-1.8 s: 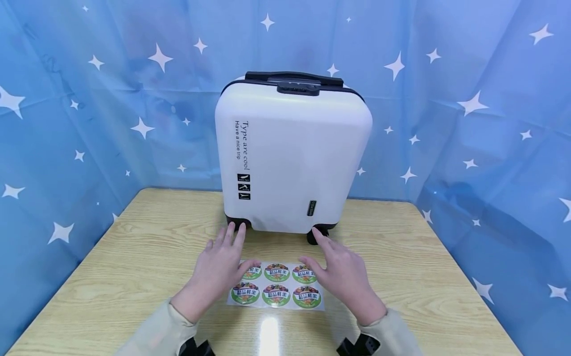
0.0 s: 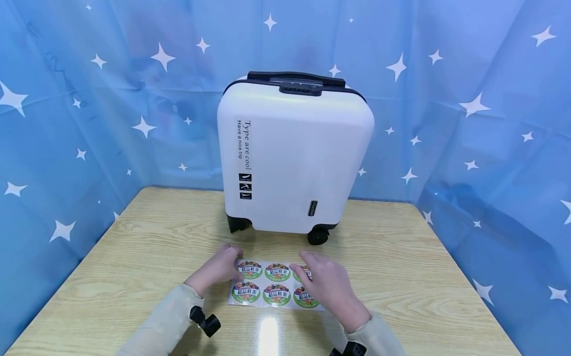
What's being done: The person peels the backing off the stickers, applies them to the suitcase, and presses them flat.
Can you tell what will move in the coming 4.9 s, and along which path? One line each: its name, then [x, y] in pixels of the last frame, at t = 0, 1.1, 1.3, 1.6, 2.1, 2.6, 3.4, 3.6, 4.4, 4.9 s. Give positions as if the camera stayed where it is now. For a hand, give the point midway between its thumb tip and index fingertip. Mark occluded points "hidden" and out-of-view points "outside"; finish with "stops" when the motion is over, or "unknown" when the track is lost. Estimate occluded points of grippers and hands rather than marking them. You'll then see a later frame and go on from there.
white sticker backing sheet: [277, 285] [280, 281] [282, 279] [287, 277] [292, 272] [298, 269] stops
oval fruit sticker: [250, 270] [251, 267] [256, 264] [262, 259] [272, 251] [280, 247] [282, 244] [283, 244] [288, 244] [294, 247]
oval fruit sticker: [277, 273] [280, 268] [283, 267] [287, 265] [292, 262] [293, 257] [296, 250] [293, 247] hidden hidden
left hand: [250, 270] [251, 269] [256, 265] [263, 257] [273, 247] [282, 243] [285, 242] [285, 243] [282, 245] [276, 245]
right hand: [302, 261] [294, 266] [291, 267] [289, 265] [284, 259] [283, 254] [286, 251] [287, 252] [294, 254] [302, 251]

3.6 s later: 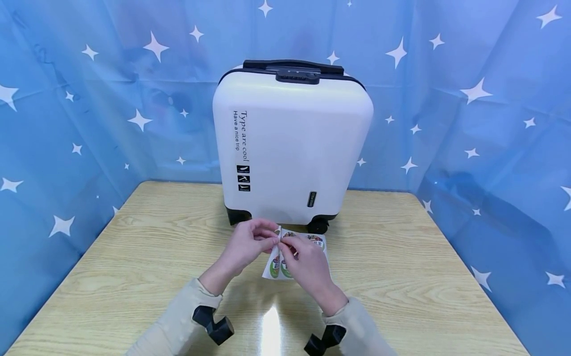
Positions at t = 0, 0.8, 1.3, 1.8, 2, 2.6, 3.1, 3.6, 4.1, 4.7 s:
white sticker backing sheet: [295, 256] [298, 257] [296, 257] [295, 258] [294, 259] [291, 263] [287, 266] stops
oval fruit sticker: [282, 236] [287, 237] [293, 239] [293, 241] [294, 240] [298, 235] [297, 233] [293, 233] [287, 235] [279, 238]
oval fruit sticker: [292, 239] hidden hidden [299, 250] [298, 250] [292, 251] [287, 255] stops
left hand: [285, 235] [281, 237] [275, 238] [267, 241] [264, 242] [259, 244] [252, 249] [257, 245] [274, 233] [280, 232]
right hand: [287, 244] [293, 246] [301, 243] [311, 243] [312, 242] [315, 237] [315, 236] [311, 237] [304, 239] [295, 244]

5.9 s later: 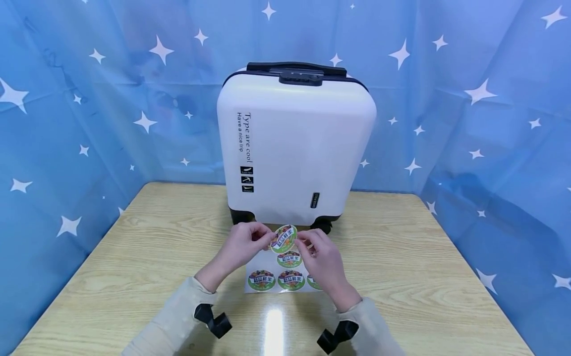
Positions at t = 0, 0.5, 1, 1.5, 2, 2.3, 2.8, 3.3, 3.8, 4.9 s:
oval fruit sticker: [284, 239] [284, 248] [284, 240] [286, 231] [284, 217] [282, 206] [282, 189] [277, 173] [274, 159] [271, 132]
left hand: [280, 238] [282, 246] [280, 239] [279, 230] [277, 215] [275, 203] [273, 189] [268, 172] [265, 157] [261, 131]
right hand: [302, 241] [303, 245] [305, 242] [308, 233] [306, 222] [305, 212] [305, 191] [301, 174] [297, 161] [294, 132]

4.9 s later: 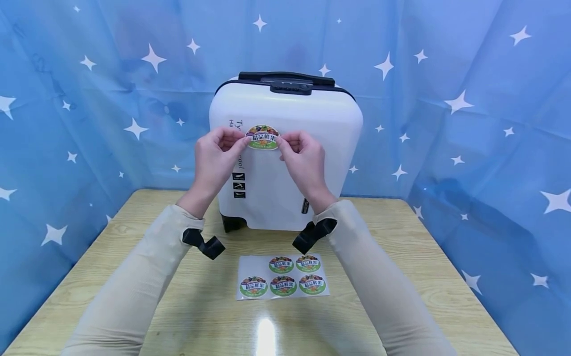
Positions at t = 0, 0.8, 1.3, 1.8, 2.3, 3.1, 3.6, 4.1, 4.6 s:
left hand: [253, 137] [252, 132] [251, 131] [252, 131] [251, 131] [246, 134] [255, 142] [251, 150] [256, 153]
right hand: [285, 138] [283, 134] [282, 134] [282, 133] [283, 133] [290, 138] [281, 137] [284, 146] [281, 151]

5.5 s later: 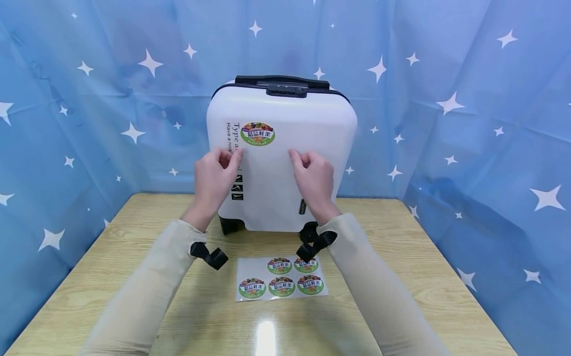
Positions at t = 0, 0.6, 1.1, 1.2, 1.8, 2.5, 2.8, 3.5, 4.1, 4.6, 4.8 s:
left hand: [245, 157] [255, 179] [263, 198] [265, 200] [271, 216] [270, 235] [270, 244] [269, 259] [271, 264] [270, 263] [273, 259]
right hand: [300, 160] [306, 171] [302, 192] [301, 196] [300, 216] [296, 241] [295, 249] [293, 264] [291, 270] [291, 267] [290, 264]

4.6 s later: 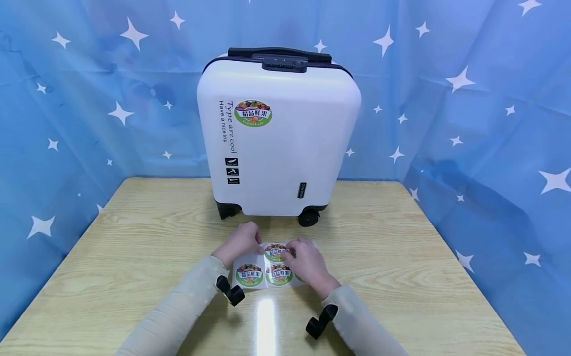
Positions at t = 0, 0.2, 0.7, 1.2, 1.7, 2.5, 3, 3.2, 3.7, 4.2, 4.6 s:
white sticker backing sheet: [278, 263] [279, 262] [282, 256] [283, 253] [281, 250] [283, 249] [287, 250] [286, 252] [282, 251] [278, 251] [275, 253]
oval fruit sticker: [277, 252] [278, 249] [282, 242] [283, 238] [282, 236] [284, 234] [288, 235] [288, 237] stops
left hand: [269, 249] [271, 246] [276, 241] [280, 238] [281, 236] [283, 239] [282, 240] [280, 239] [275, 238] [269, 239] [265, 240]
right hand: [290, 254] [289, 251] [284, 247] [282, 244] [281, 240] [285, 242] [287, 243] [290, 243] [295, 242] [301, 240] [306, 240]

